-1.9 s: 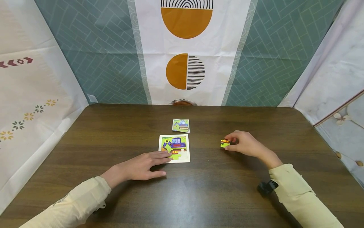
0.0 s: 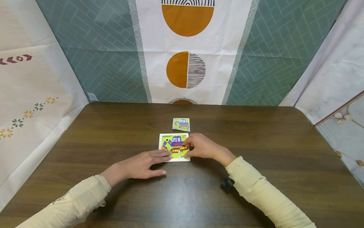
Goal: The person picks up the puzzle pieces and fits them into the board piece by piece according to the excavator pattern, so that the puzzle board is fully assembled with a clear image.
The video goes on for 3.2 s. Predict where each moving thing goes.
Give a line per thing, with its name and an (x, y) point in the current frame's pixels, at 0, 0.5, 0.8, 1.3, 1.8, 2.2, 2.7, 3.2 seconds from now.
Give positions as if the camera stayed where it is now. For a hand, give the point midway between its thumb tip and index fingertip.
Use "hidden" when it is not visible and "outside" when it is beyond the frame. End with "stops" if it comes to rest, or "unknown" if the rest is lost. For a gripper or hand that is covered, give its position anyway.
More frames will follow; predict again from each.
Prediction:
left hand: (167, 167) (167, 167) (168, 166) (176, 165) stops

